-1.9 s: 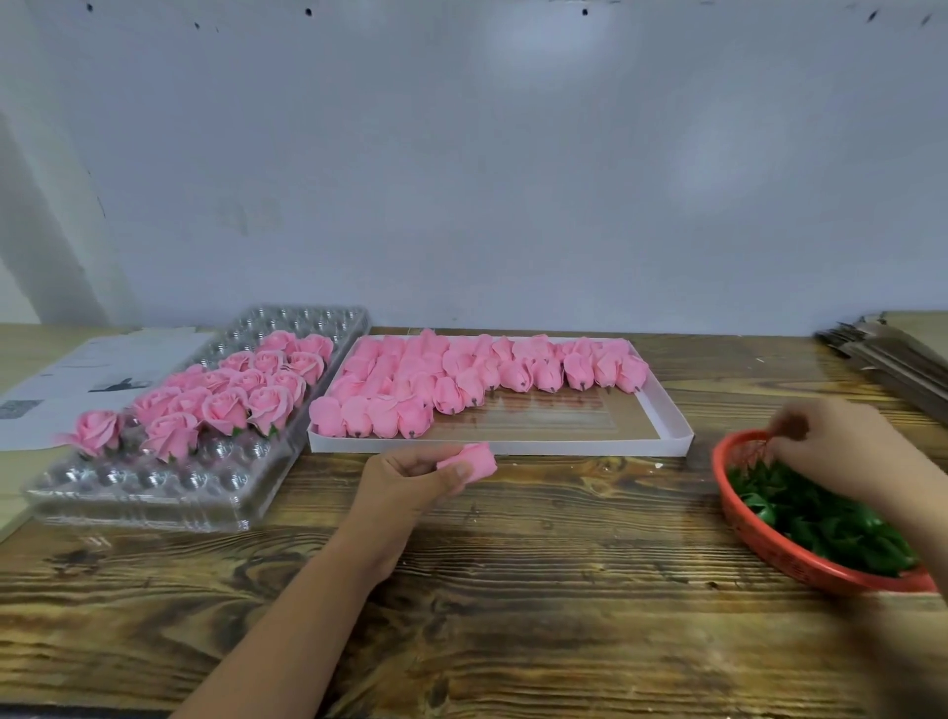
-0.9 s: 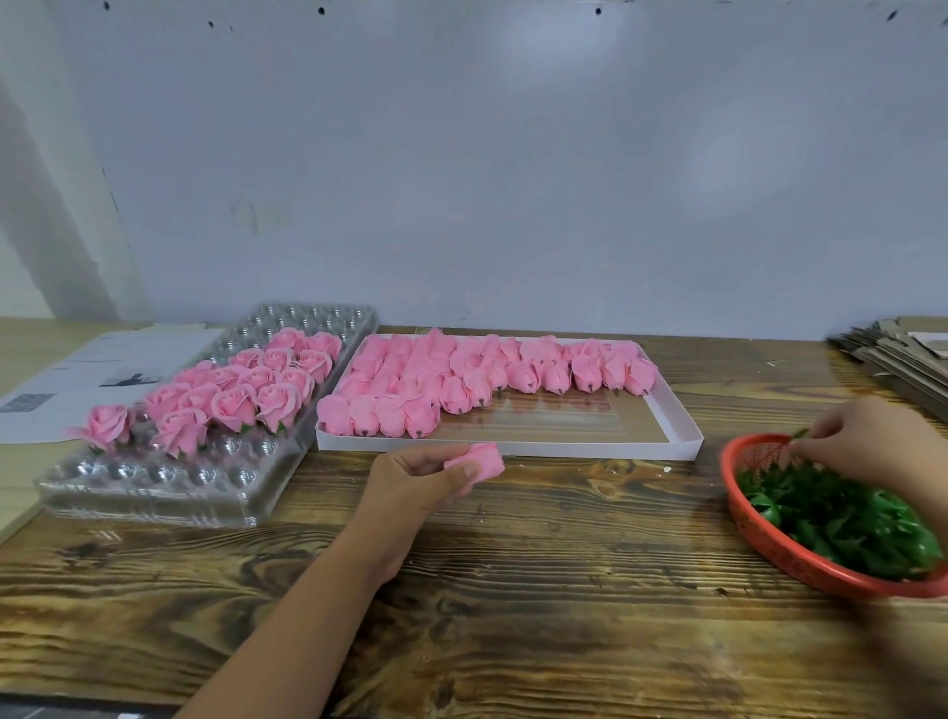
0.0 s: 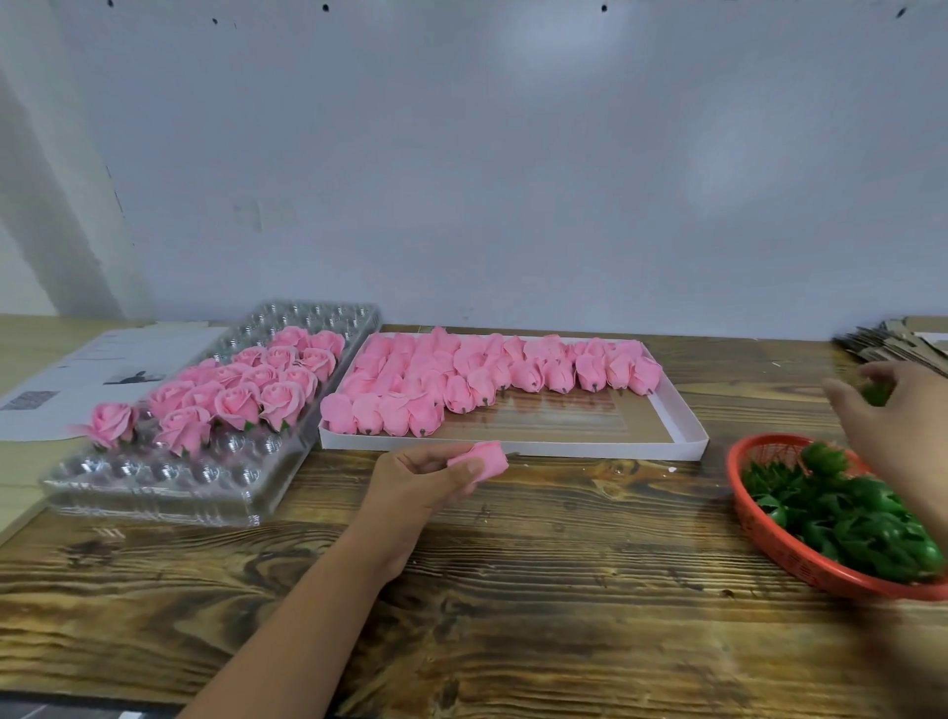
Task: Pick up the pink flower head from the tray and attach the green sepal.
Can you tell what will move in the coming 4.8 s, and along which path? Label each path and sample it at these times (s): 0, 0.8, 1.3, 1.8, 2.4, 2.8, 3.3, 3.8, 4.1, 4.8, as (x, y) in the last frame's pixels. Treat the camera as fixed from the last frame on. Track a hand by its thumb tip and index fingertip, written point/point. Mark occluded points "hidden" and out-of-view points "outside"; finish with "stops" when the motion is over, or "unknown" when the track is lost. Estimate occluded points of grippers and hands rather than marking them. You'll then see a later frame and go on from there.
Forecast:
pink rose head: (481, 461) (480, 460) (487, 470) (493, 475) (491, 475) (492, 479) (490, 486) (491, 491) (495, 494) (468, 488)
green plastic sepal: (875, 391) (547, 453) (526, 468) (525, 469) (519, 470) (513, 475) (511, 481) (511, 488) (521, 499) (484, 532)
left hand: (479, 462)/(483, 445) (477, 461)/(483, 444) (492, 469)/(492, 448) (496, 479)/(498, 457) (496, 477)/(494, 458) (501, 482)/(500, 462) (499, 486)/(501, 467) (501, 491)/(505, 476) (507, 496)/(508, 477) (520, 465)/(542, 480)
right hand: (820, 375)/(857, 373) (536, 461)/(537, 444) (534, 470)/(514, 452) (533, 473)/(518, 455) (525, 482)/(517, 454) (522, 489)/(514, 461) (523, 485)/(519, 477) (524, 495)/(512, 480) (499, 520)/(490, 474) (477, 519)/(463, 514)

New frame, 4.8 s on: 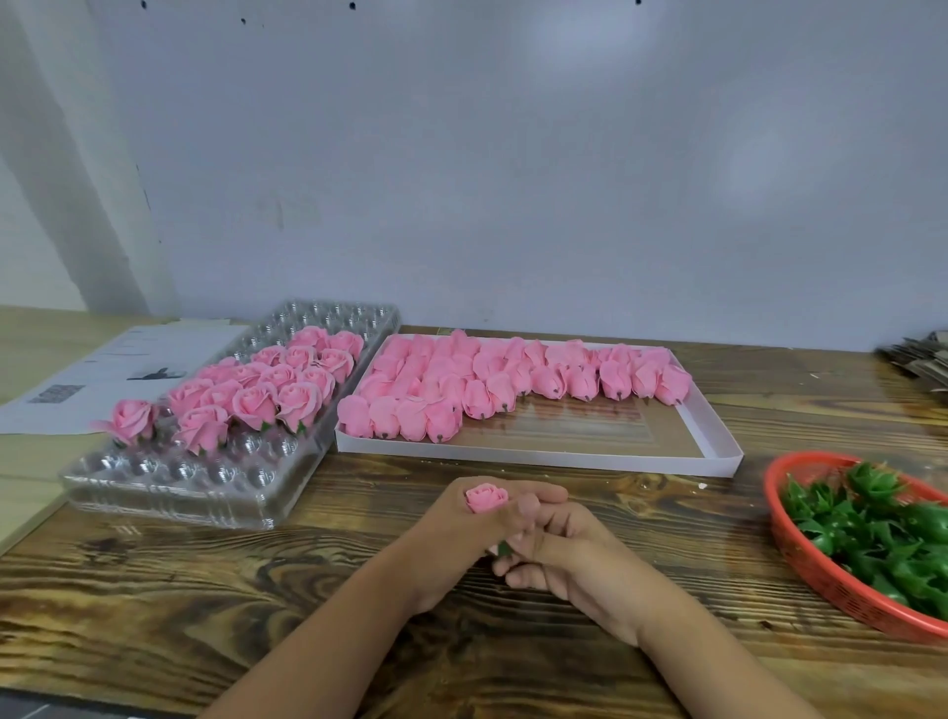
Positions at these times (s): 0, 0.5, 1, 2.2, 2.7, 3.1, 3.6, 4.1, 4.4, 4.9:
pink rose head: (487, 501) (487, 495) (488, 500) (503, 506) (517, 498) (493, 514) (512, 496) (493, 513) (499, 512) (514, 500)
green plastic sepal: (504, 549) (515, 528) (519, 535) (532, 530) (532, 534) (531, 538) hidden hidden hidden hidden
left hand: (544, 480)/(567, 495) (536, 467)/(555, 497) (542, 483)/(564, 513) (543, 491)/(556, 480) (562, 521)/(558, 464) (548, 492)/(562, 502) (559, 500)/(545, 449) (537, 491)/(559, 488) (540, 503)/(554, 504) (562, 522)/(547, 467)
right hand: (497, 534)/(482, 529) (483, 537)/(468, 525) (487, 538)/(480, 558) (493, 537)/(499, 486) (511, 530)/(512, 487) (489, 545)/(485, 500) (503, 528)/(502, 488) (495, 538)/(496, 498) (498, 538)/(493, 491) (506, 530)/(505, 486)

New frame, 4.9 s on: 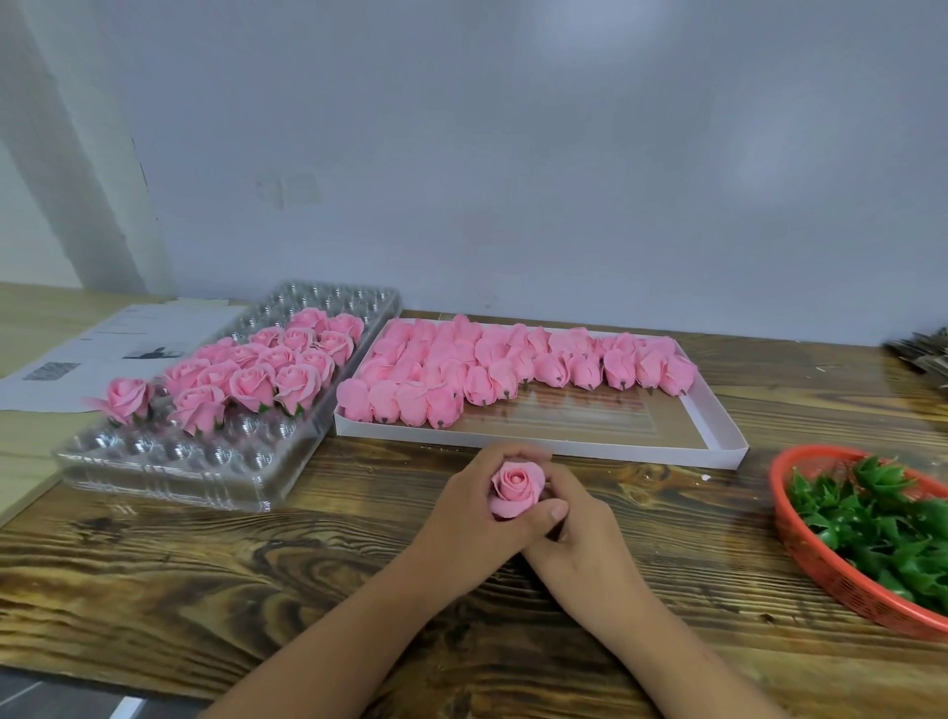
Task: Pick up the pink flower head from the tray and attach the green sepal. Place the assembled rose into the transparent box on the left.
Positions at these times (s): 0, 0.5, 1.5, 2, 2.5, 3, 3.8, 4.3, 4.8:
pink rose head: (515, 488) (531, 469) (525, 468) (322, 368) (229, 404) (239, 409) stops
green plastic sepal: hidden hidden hidden (347, 391) (250, 425) hidden hidden hidden hidden
left hand: (565, 510)/(550, 455) (545, 501)/(532, 461) (535, 493)/(529, 454) (338, 383)/(322, 371) (246, 420)/(224, 407) (252, 425)/(213, 396) (247, 425)/(220, 421) (249, 424)/(216, 405) (250, 426)/(218, 418)
right hand: (507, 517)/(507, 473) (522, 511)/(522, 480) (505, 510)/(516, 470) (504, 507)/(527, 462) (518, 500)/(530, 464) (524, 499)/(529, 462) stops

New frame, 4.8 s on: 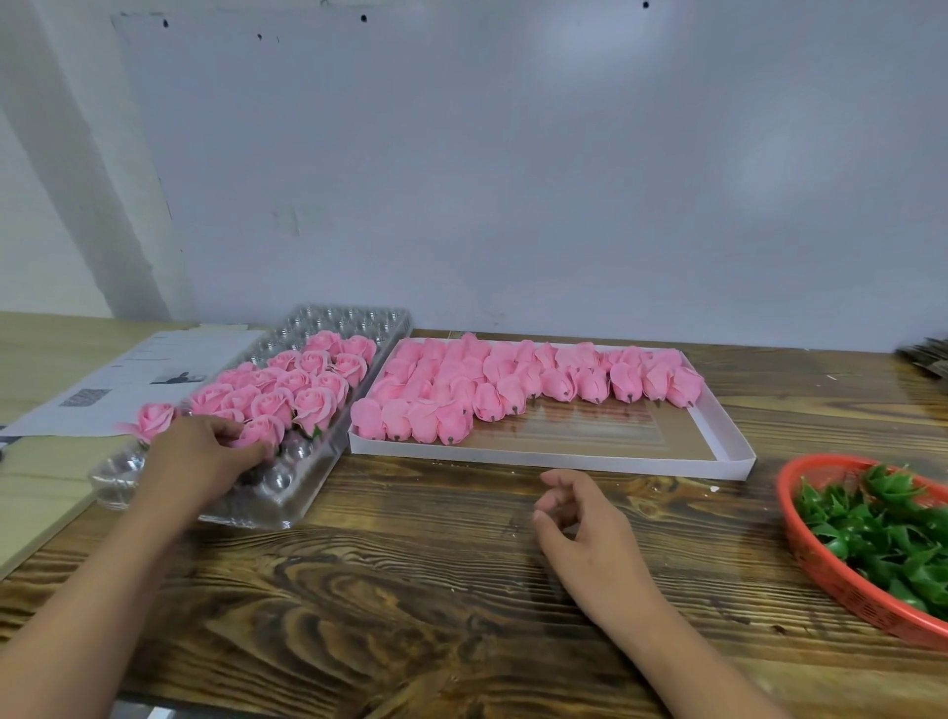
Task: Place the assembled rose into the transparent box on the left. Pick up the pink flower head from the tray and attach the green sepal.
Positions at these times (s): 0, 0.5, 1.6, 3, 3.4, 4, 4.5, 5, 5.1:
pink rose head: (511, 394) (511, 394) (511, 394) (511, 392) (523, 392) (528, 411) (517, 457) (508, 456) (507, 458)
left hand: (269, 446)/(239, 438) (270, 448)/(250, 455) (490, 490)/(494, 494) (490, 479)/(495, 481) (488, 478)/(494, 479) (528, 420)/(542, 425) (565, 447)/(580, 451) (555, 439)/(572, 447) (557, 439)/(574, 450)
right hand: (537, 515)/(537, 478) (536, 513)/(537, 478) (547, 412)/(541, 409) (512, 396)/(519, 403) (518, 400)/(527, 407) (530, 426)/(519, 448) (531, 476)/(508, 481) (516, 487)/(510, 491) (514, 489)/(516, 503)

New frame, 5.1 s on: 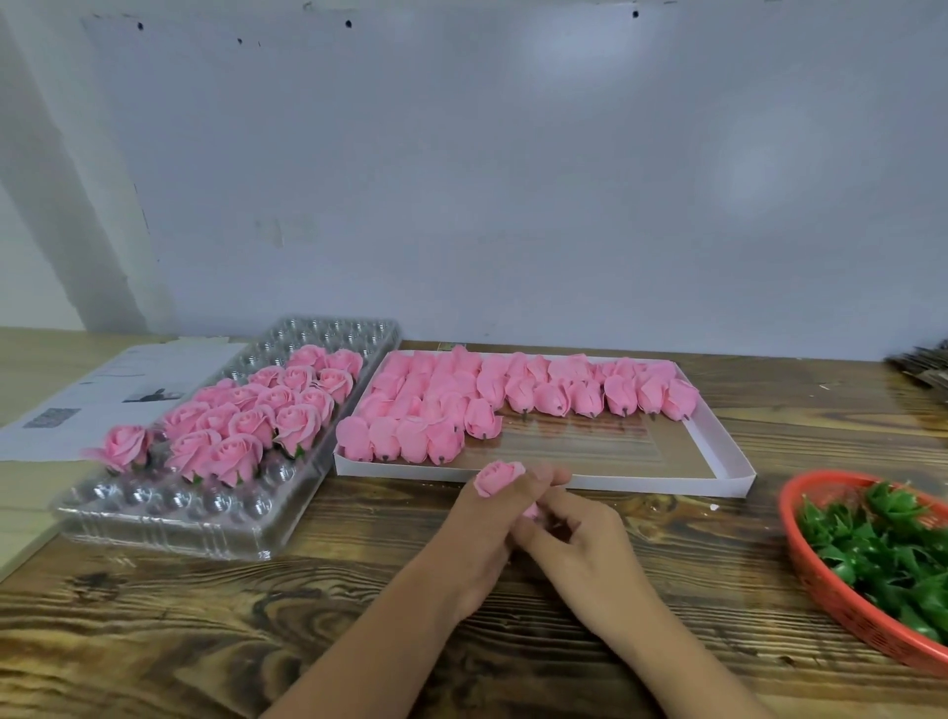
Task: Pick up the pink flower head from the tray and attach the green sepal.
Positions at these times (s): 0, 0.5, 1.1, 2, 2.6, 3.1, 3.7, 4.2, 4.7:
pink rose head: (502, 483) (494, 483) (528, 495) (533, 499) (541, 519) (537, 509) (528, 496) stops
green plastic sepal: hidden hidden hidden hidden hidden (912, 398) (618, 507) (926, 507) (933, 493)
left hand: (555, 464)/(572, 474) (538, 454)/(562, 478) (572, 483)/(572, 479) (543, 512)/(543, 486) (551, 529)/(552, 501) (550, 521)/(546, 494) (539, 507)/(537, 484) stops
right hand: (509, 516)/(512, 532) (503, 512)/(498, 520) (541, 495)/(509, 475) (614, 480)/(609, 519) (845, 480)/(890, 513) (852, 391)/(883, 420) (591, 517)/(590, 496) (864, 504)/(886, 498) (922, 452)/(906, 457)

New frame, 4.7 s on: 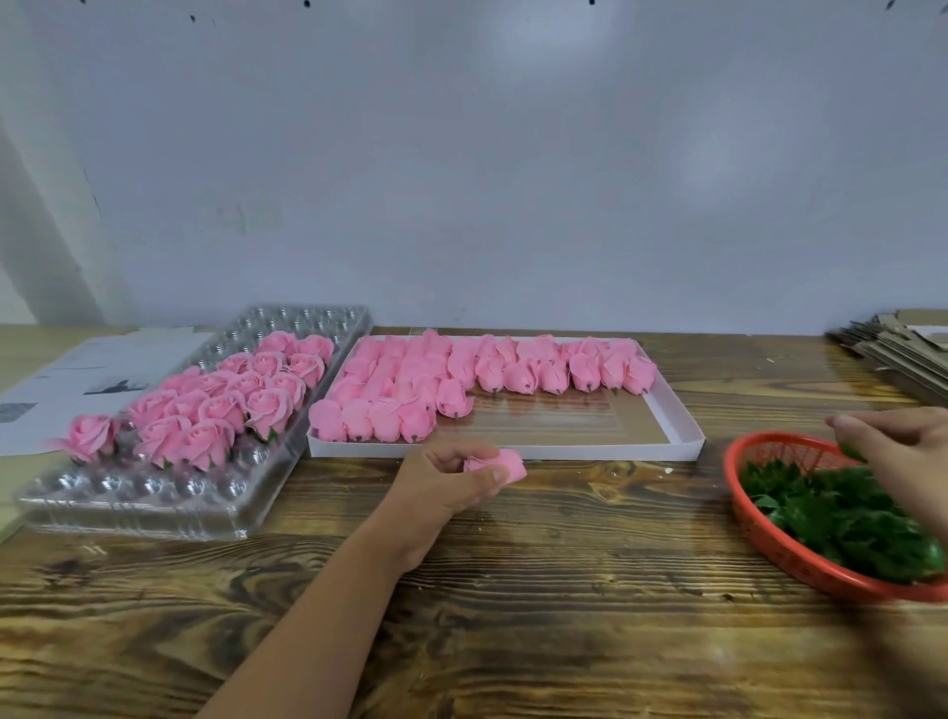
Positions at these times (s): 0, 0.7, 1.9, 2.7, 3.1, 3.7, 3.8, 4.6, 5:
green plastic sepal: (853, 445) (582, 464) (551, 453) (523, 463) (516, 461) (513, 470) (511, 474) hidden hidden
left hand: (508, 471)/(506, 452) (502, 467)/(504, 447) (502, 465)/(500, 446) (510, 471)/(505, 450) (505, 468)/(505, 451) (511, 475)/(504, 451) (511, 479)/(505, 454) (521, 476)/(512, 429) (521, 469)/(519, 457)
right hand: (843, 409)/(833, 415) (560, 479)/(544, 455) (559, 439)/(533, 438) (530, 467)/(517, 442) (525, 466)/(514, 444) (525, 470)/(519, 459) (523, 472)/(517, 467) (507, 480)/(495, 450) (490, 493)/(484, 468)

